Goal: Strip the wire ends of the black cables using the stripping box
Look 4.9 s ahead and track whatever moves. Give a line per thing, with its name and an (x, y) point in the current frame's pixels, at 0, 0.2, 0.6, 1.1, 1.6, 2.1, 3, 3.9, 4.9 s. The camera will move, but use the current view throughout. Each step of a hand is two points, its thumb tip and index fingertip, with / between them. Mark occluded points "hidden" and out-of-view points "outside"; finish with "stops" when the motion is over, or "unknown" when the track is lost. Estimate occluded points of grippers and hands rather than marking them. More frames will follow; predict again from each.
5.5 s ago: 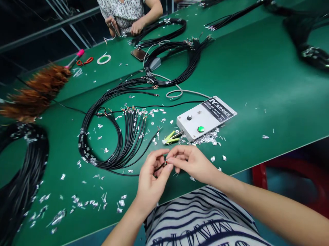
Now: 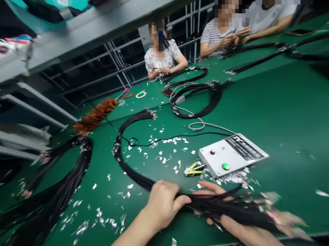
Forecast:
bundle of black cables: (123, 164) (105, 168) (114, 173) (119, 163) stops
left hand: (188, 196)/(176, 202) (160, 188)/(149, 198) (164, 199)/(164, 210) (196, 191)/(198, 193) (196, 188)/(196, 194) (194, 185)/(196, 190) (194, 187)/(196, 193) (189, 187)/(189, 185) (191, 189)/(186, 192)
right hand: (204, 199)/(193, 186) (214, 229)/(211, 218) (210, 196)/(205, 199) (206, 200)/(194, 198) (202, 181)/(197, 180) (199, 185)/(193, 178) (194, 186)/(195, 185) (197, 188)/(197, 185) (189, 186)/(191, 188)

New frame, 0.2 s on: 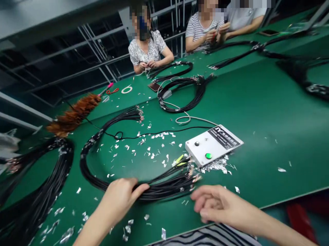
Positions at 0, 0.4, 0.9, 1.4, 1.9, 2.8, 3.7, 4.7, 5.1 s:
bundle of black cables: (85, 171) (96, 175) (102, 164) stops
left hand: (149, 183)/(138, 195) (153, 194)/(154, 204) (182, 182)/(184, 184) (183, 179)/(182, 185) (180, 177)/(182, 181) (181, 179)/(182, 184) (176, 180)/(176, 177) (177, 181)/(173, 184) (183, 183)/(180, 187)
right hand: (198, 214)/(196, 204) (195, 185)/(190, 189) (191, 189)/(181, 188) (187, 172)/(183, 172) (185, 176)/(179, 170) (180, 177)/(181, 176) (183, 179)/(183, 176) (175, 178)/(178, 180) (183, 174)/(181, 175)

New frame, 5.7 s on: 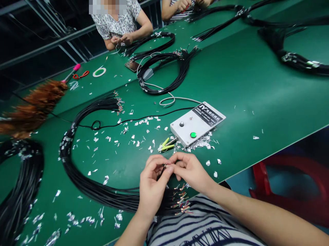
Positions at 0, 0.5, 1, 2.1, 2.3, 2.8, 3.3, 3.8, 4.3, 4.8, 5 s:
single black cable: (130, 189) (132, 193) (127, 192) (129, 190) (129, 190) (122, 193) (129, 165) (127, 168) stops
left hand: (171, 164)/(170, 163) (163, 165)/(167, 168) (157, 163)/(162, 166) (156, 151)/(157, 153) (156, 150)/(157, 153) (145, 149)/(145, 153) (154, 160)/(153, 157) (162, 173)/(166, 178) (163, 175)/(166, 179) (161, 172)/(163, 175) (161, 172)/(164, 175)
right hand: (164, 165)/(168, 167) (172, 161)/(171, 166) (166, 159)/(170, 161) (170, 143)/(168, 142) (197, 139)/(194, 142) (201, 147)/(196, 151) (180, 184)/(174, 180) (178, 181)/(174, 186) (167, 173)/(167, 172) (164, 169)/(164, 167) (165, 168)/(163, 163)

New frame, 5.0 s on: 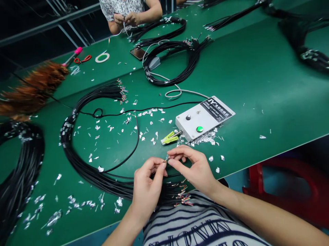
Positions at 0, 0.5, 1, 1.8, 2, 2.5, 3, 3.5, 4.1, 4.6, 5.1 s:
single black cable: (123, 178) (124, 177) (124, 177) (123, 176) (121, 177) (122, 176) (124, 177) (125, 178) (126, 178) (128, 179) (130, 175)
left hand: (164, 163)/(167, 167) (165, 163)/(167, 166) (165, 163)/(166, 167) (164, 162)/(163, 164) (162, 160)/(159, 164) (164, 161)/(160, 158) (161, 157)/(163, 158) (162, 157)/(164, 161) (161, 152)/(162, 156) (157, 143)/(158, 147) (161, 141)/(160, 146)
right hand: (169, 159)/(167, 155) (169, 158)/(169, 158) (169, 157)/(170, 159) (161, 157)/(163, 160) (165, 158)/(165, 160) (160, 159)/(162, 160) (167, 155)/(165, 161) (163, 158)/(170, 160) (170, 147)/(174, 150) (173, 134)/(174, 138) (172, 134)/(174, 138)

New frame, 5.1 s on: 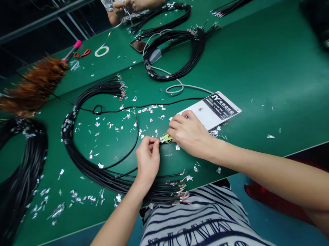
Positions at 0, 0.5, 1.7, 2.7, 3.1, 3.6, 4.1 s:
single black cable: (127, 174) (127, 173) (126, 161) stops
left hand: (160, 139)/(159, 144) (160, 140)/(158, 144) (170, 163)/(169, 160) (169, 160)/(170, 165) (167, 158)/(168, 166) (169, 161)/(169, 167) (169, 161)/(168, 167)
right hand: (172, 132)/(174, 136) (212, 130)/(205, 131) (178, 159)/(181, 156) (176, 158)/(173, 150) (178, 165)/(170, 160) (171, 160)/(170, 153) (168, 161)/(169, 160)

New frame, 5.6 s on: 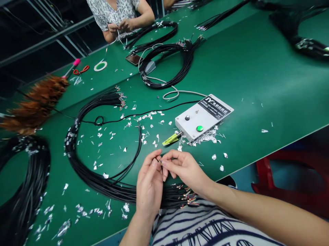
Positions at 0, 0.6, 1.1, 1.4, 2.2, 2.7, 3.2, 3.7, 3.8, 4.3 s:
left hand: (160, 158)/(161, 153) (166, 159)/(168, 161) (166, 162)/(169, 167) (167, 163)/(172, 167) (160, 148)/(160, 152) (162, 146)/(161, 151) (161, 146)/(160, 151) (161, 152)/(161, 157) (164, 154)/(165, 161) (163, 152)/(161, 157)
right hand: (159, 161)/(161, 165) (168, 157)/(169, 163) (171, 163)/(172, 162) (175, 157)/(175, 157) (174, 134)/(177, 140) (173, 135)/(176, 140) (211, 134)/(205, 139) (190, 145)/(187, 145) (176, 154)/(175, 151) (174, 139)/(174, 139)

